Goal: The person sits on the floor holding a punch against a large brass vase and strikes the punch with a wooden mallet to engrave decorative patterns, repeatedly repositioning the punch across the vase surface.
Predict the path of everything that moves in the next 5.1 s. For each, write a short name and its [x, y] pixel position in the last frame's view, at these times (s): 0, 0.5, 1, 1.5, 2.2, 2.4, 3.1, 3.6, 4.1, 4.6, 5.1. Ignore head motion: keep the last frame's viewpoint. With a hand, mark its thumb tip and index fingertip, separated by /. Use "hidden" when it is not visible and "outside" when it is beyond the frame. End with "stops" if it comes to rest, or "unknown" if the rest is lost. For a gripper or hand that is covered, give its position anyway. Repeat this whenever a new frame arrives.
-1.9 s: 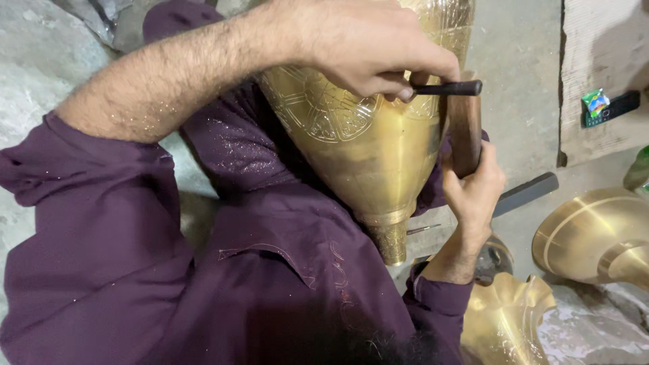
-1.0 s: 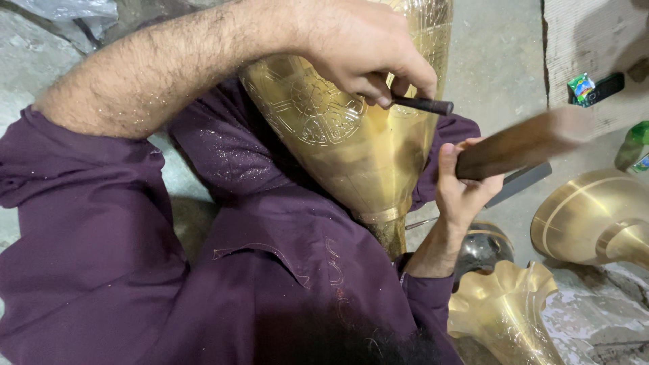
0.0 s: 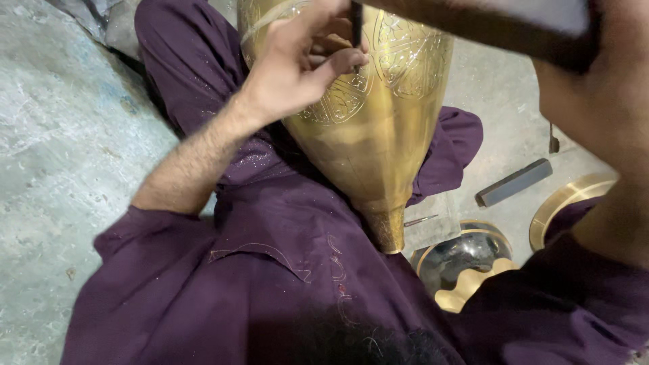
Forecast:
dark metal punch: [357, 30] [355, 14] [431, 76] [418, 51] [340, 53] [322, 46] [385, 17] [443, 66] [403, 11] [308, 90] [328, 71]
wooden mallet: [487, 25] [461, 15] [472, 115] [565, 110] [432, 22] outside outside [511, 128] [461, 100] [394, 34] [280, 53]
left hand: [354, 52]/[358, 5] [361, 51]/outside [394, 89]/[434, 72] [389, 73]/[425, 37] [345, 72]/[331, 45] [343, 59]/[321, 32] [375, 40]/[390, 6] [403, 77]/[461, 63] [390, 44]/outside [340, 100]/[308, 77] [333, 100]/[321, 74]
right hand: [546, 56]/[556, 27] [533, 45]/[537, 7] [460, 141]/[480, 135] [498, 109]/[535, 83] [512, 14]/outside outside outside [477, 137]/[508, 132] [466, 131]/[491, 106] [534, 63]/[525, 35] [496, 26]/outside

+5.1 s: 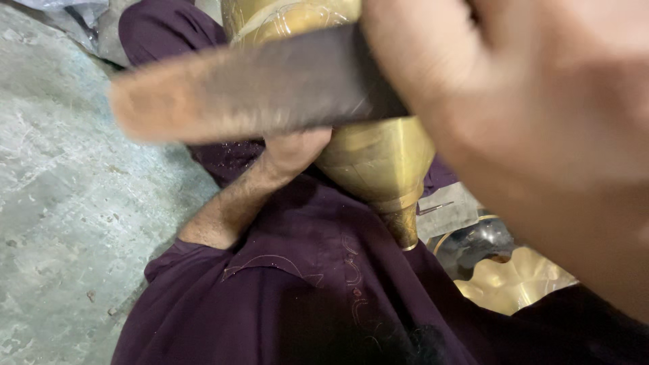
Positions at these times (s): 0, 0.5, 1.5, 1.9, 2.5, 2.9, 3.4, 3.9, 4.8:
dark metal punch: [324, 79] [346, 56] [423, 53] [433, 88] [457, 48] [464, 75] [461, 66] [459, 56] [476, 58]
wooden mallet: [269, 89] [407, 12] [511, 44] [503, 117] [489, 111] [589, 148] [597, 151] [533, 90] [604, 113]
left hand: [333, 102]/[318, 79] [350, 68]/[340, 43] [390, 79]/[436, 36] [391, 90]/[438, 76] [412, 72]/[459, 44] [416, 79]/[473, 75] [416, 73]/[471, 61] [417, 74]/[467, 47] [431, 77]/[480, 52]
right hand: [479, 52]/[449, 12] [530, 22]/[527, 8] [514, 88]/[555, 67] [482, 128]/[509, 131] [470, 145]/[500, 137] [495, 131]/[527, 138] [504, 125]/[530, 125] [518, 113]/[553, 114] [507, 119]/[534, 125]

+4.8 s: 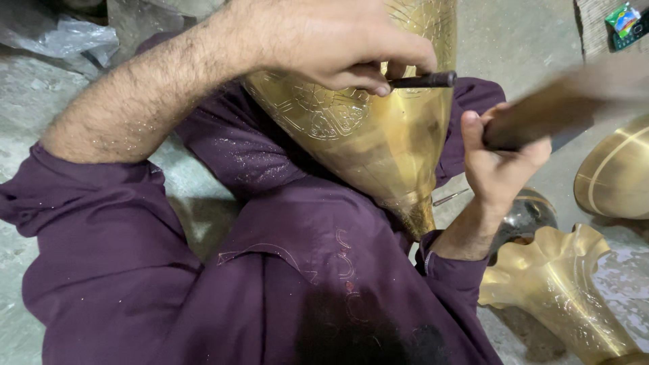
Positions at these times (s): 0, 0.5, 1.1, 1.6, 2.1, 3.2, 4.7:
dark metal punch: [421, 81] [417, 91] [407, 113] [406, 112] [402, 116] [330, 117] [277, 53]
wooden mallet: [556, 106] [510, 115] [481, 133] [473, 130] [554, 173] [499, 133] [475, 104]
large engraved brass vase: [365, 107] [365, 107] [365, 107] [365, 107] [365, 107] [358, 136] [335, 106]
left hand: [387, 100]/[423, 76] [383, 107]/[422, 84] [369, 114]/[413, 112] [372, 115]/[414, 110] [366, 117]/[413, 118] [327, 142]/[322, 109] [274, 74]/[274, 53]
right hand: [473, 120]/[498, 123] [470, 119]/[494, 114] [464, 123]/[483, 127] [477, 127]/[498, 125] [469, 131]/[500, 128] [458, 158]/[484, 148] [438, 142]/[458, 127]

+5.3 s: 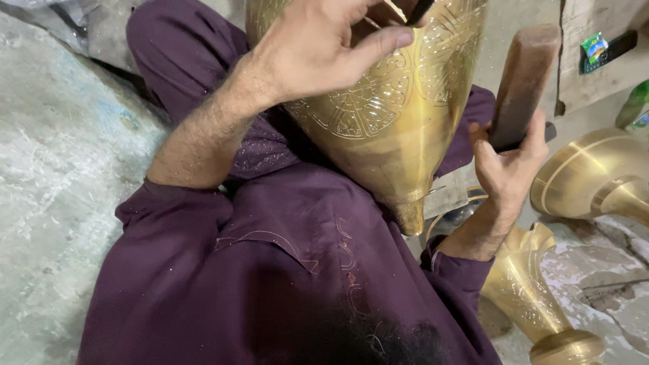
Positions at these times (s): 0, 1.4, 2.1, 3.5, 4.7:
dark metal punch: [418, 12] outside [440, 5] outside outside
wooden mallet: [522, 89] [473, 35] [563, 97] [611, 42] outside
large engraved brass vase: [377, 93] [354, 65] stops
left hand: [402, 38]/[404, 10] outside [391, 17]/[449, 5] [387, 13]/outside [373, 1]/outside
right hand: [478, 126]/[504, 118] [481, 81]/[517, 36] [493, 110]/[519, 105] [521, 56]/[561, 46] [546, 10]/outside

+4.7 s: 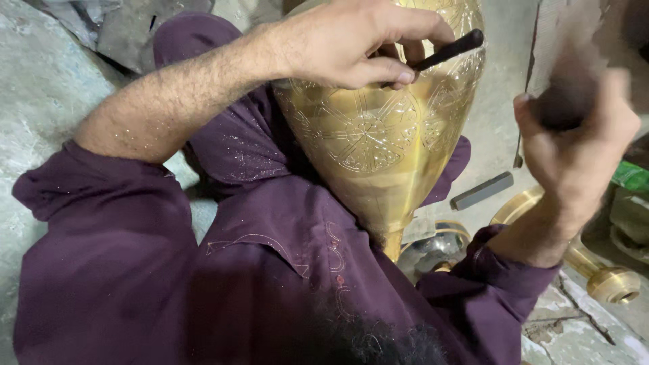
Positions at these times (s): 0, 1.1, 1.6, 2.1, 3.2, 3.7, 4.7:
dark metal punch: [444, 54] [382, 55] [362, 59] [338, 56] [361, 58] [384, 80] [395, 123]
wooden mallet: [568, 86] [584, 22] outside outside [426, 13] [462, 60] [466, 127]
left hand: [410, 81]/[453, 41] [373, 84]/[379, 40] [364, 86]/[363, 45] [349, 80]/[338, 50] [359, 88]/[358, 61] [373, 99]/[390, 65] [373, 132]/[405, 118]
right hand: [535, 108]/[573, 93] [535, 55]/[557, 35] [541, 13]/[559, 18] [514, 2]/[527, 16] [487, 32]/[497, 6] [475, 84]/[506, 62] [478, 148]/[501, 143]

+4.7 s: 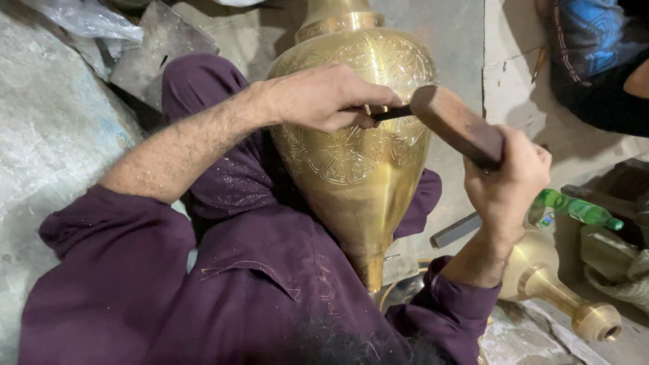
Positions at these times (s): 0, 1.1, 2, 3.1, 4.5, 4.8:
dark metal punch: [391, 114] [386, 56] [328, 53] [330, 44] [361, 27] [367, 24]
wooden mallet: [458, 127] [478, 80] [304, 4] outside outside outside
left hand: [369, 124]/[401, 106] [375, 78]/[390, 38] [347, 66]/[328, 48] [350, 58]/[329, 31] [375, 48]/[370, 5] [379, 48]/[379, 3]
right hand: [472, 147]/[496, 139] [511, 110]/[531, 90] outside outside outside outside

